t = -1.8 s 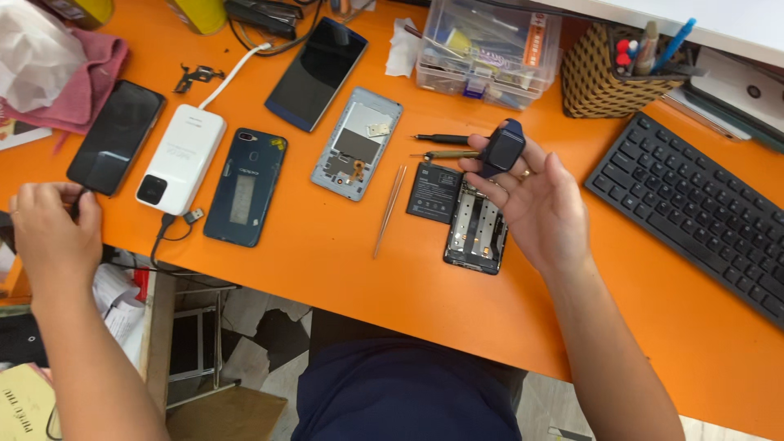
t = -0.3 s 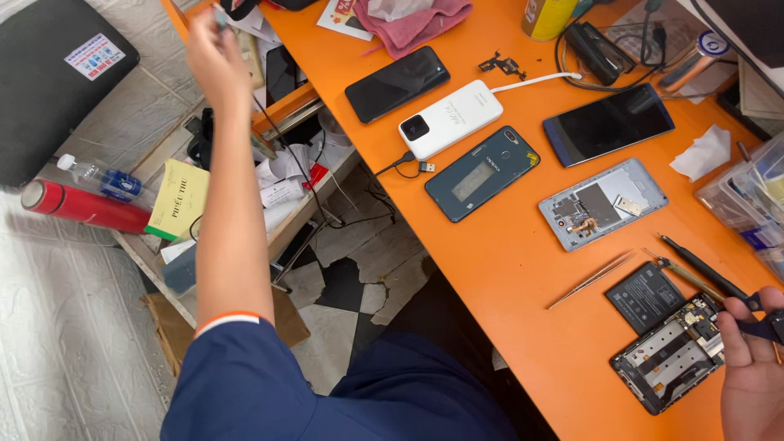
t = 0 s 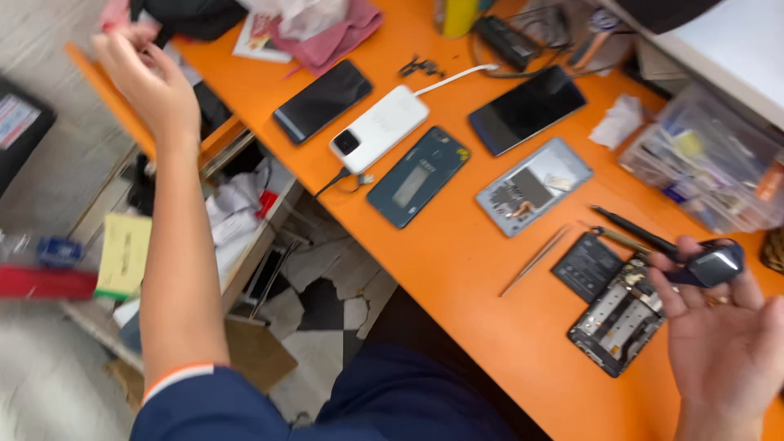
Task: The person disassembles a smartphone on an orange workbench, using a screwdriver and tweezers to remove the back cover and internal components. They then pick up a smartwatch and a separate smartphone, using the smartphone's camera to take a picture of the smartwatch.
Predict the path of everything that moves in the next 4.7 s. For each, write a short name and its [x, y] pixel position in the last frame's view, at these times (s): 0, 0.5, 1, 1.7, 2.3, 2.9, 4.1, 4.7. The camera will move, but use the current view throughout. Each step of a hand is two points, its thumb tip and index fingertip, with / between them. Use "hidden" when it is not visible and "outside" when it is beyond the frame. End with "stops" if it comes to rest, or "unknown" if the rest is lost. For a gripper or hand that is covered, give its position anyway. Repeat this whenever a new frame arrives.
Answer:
dark blue smartwatch: [713, 263] [702, 263] [705, 265] [707, 269] [704, 273] [690, 264] [704, 267] [695, 266]
black smartphone with notched screen: [322, 100] [309, 104] [298, 98] [484, 230] [534, 276] [561, 281] [577, 293] [572, 293]
thin black cable: [239, 190] [256, 191] stops
left hand: [142, 41]/[153, 41] [300, 129]/[284, 76] [292, 117]/[278, 99] [472, 276]/[492, 216] [525, 320]/[528, 256] [555, 332]/[563, 272] [561, 354]/[571, 294] [556, 348]/[565, 287]
right hand: [772, 299]/[713, 246] [700, 288]/[695, 242] [722, 285]/[697, 243] [720, 296]/[709, 236] [671, 285]/[700, 255] [679, 288]/[705, 238] [740, 289]/[705, 240] [717, 288]/[700, 238]

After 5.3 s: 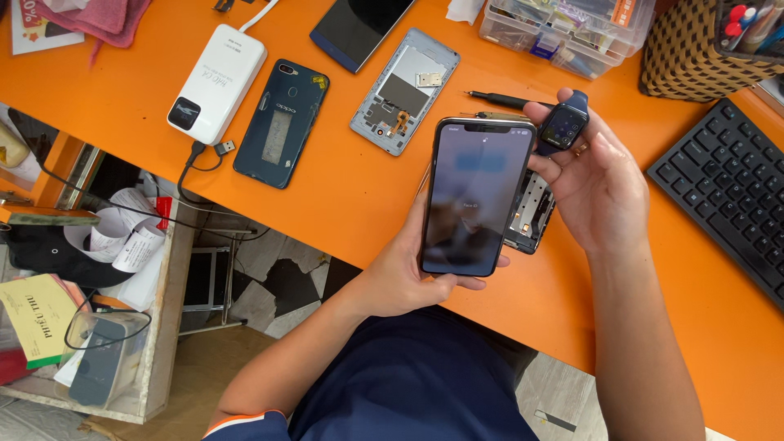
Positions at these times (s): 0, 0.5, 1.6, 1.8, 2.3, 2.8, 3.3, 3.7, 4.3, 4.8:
dark blue smartwatch: [562, 126] [563, 128] [593, 124] [590, 128] [590, 126] [579, 124] stops
black smartphone with notched screen: [475, 196] [479, 197] [476, 195] [475, 195] [448, 179] [386, 150] [443, 169] [513, 142] [500, 135] [500, 136]
left hand: [463, 274]/[461, 182] [463, 270]/[460, 182] [461, 263]/[461, 191] [460, 264]/[463, 198] [433, 245]/[435, 173] [424, 224]/[387, 150] [443, 234]/[430, 164] [480, 174]/[488, 127] [469, 167]/[477, 121] [472, 175]/[472, 119]
right hand: [593, 137]/[560, 97] [598, 134]/[561, 99] [612, 136]/[589, 85] [605, 144]/[590, 86] [604, 142]/[593, 89] [600, 129]/[580, 89] [601, 129]/[571, 89] [606, 129]/[575, 95] [603, 127]/[567, 86] [606, 127]/[571, 88]

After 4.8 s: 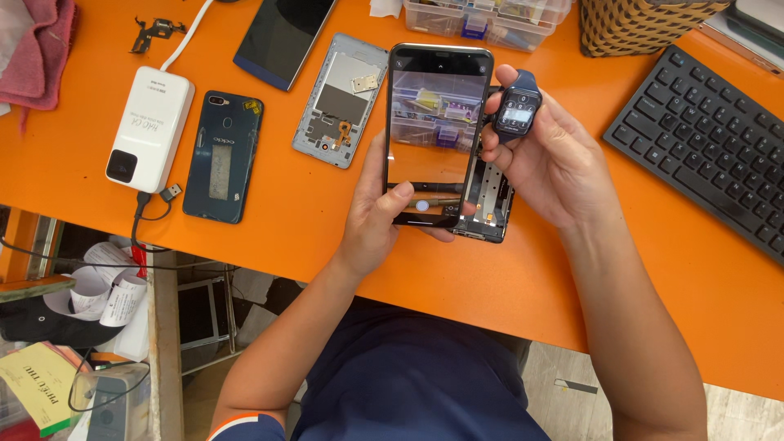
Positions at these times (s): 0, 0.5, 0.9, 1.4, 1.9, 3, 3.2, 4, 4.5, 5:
left hand: [411, 182]/[406, 121] [417, 183]/[421, 129] [418, 187]/[421, 130] [419, 187]/[423, 131] [421, 190]/[423, 135] [418, 192]/[412, 128] [417, 193]/[417, 135] [423, 210]/[411, 130] [423, 210]/[418, 138] [423, 209]/[418, 139]
right hand: [538, 108]/[501, 70] [543, 114]/[503, 69] [538, 112]/[500, 71] [540, 112]/[502, 70] [537, 112]/[504, 67] [508, 159]/[499, 74] [539, 110]/[493, 74] [530, 108]/[491, 88] [533, 118]/[507, 72] [533, 116]/[503, 69]

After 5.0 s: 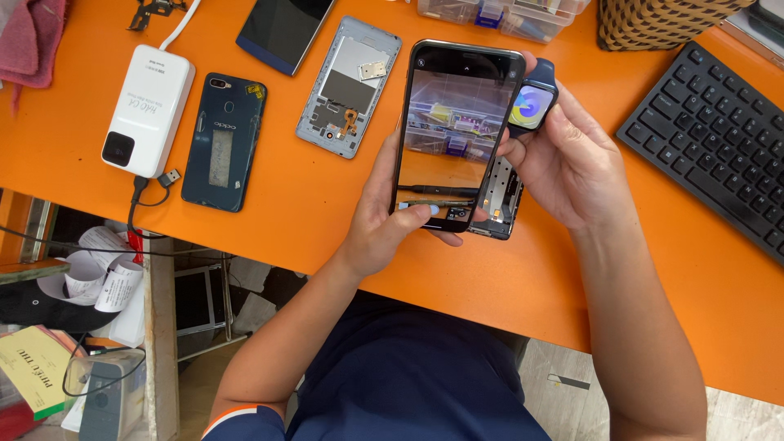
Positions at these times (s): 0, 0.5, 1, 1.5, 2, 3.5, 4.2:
dark blue smartwatch: [530, 104] [531, 104] [533, 104] [531, 105] [529, 110] [538, 142] [539, 160]
black smartphone with notched screen: [456, 135] [457, 136] [456, 137] [456, 136] [455, 136] [453, 142] [471, 164]
left hand: [433, 203]/[429, 130] [434, 206]/[425, 127] [435, 206]/[427, 128] [434, 206]/[427, 128] [435, 206]/[429, 130] [437, 208]/[433, 137] [451, 231]/[449, 161]
right hand: [550, 110]/[520, 60] [550, 109]/[519, 64] [551, 110]/[524, 59] [550, 111]/[520, 63] [550, 115]/[511, 72] [549, 140]/[514, 131] [520, 127]/[519, 155]

